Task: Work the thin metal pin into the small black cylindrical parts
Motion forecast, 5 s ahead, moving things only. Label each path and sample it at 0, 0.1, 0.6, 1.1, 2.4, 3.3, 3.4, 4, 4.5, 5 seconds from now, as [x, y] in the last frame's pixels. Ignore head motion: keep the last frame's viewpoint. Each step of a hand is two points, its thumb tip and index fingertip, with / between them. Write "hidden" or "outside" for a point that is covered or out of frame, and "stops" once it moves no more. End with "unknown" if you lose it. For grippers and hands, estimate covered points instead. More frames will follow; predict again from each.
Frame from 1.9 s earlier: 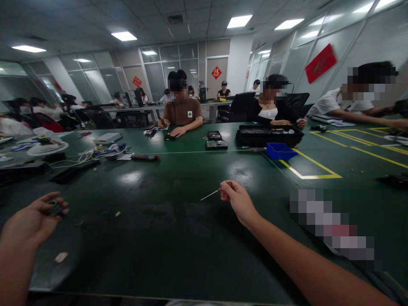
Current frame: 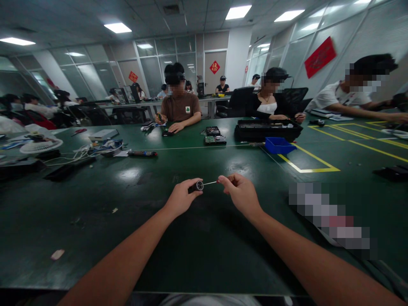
right hand: [220, 177]/[223, 185] [219, 179]/[222, 186] [222, 179]/[216, 179] [223, 176]/[222, 177] [221, 177]/[221, 181] [222, 179]/[221, 177] [221, 179]/[222, 177] [224, 173]/[222, 177] [219, 178]/[222, 187] [221, 178]/[217, 179]

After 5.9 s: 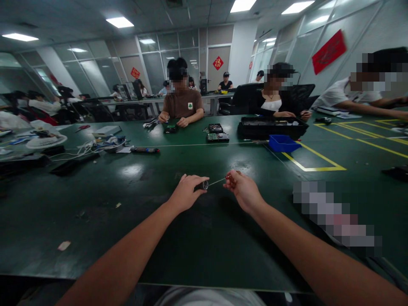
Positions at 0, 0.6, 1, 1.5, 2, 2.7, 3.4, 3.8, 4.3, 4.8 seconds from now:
right hand: [229, 168]/[228, 175] [225, 170]/[225, 177] [226, 169]/[225, 177] [220, 177]/[221, 178] [223, 177]/[220, 176] [229, 167]/[227, 175] [228, 168]/[227, 173] [227, 169]/[224, 173] [223, 172]/[229, 185] [224, 172]/[217, 179]

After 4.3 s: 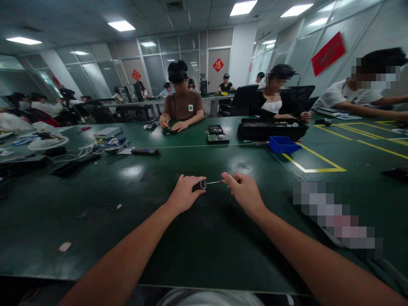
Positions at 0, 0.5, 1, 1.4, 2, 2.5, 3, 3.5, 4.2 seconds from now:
right hand: [223, 173]/[230, 186] [224, 173]/[218, 181] [221, 180]/[218, 180] [221, 177]/[215, 178] [221, 179]/[220, 177] [228, 171]/[228, 177] [226, 172]/[225, 176] [223, 176]/[224, 183] [224, 178]/[221, 176]

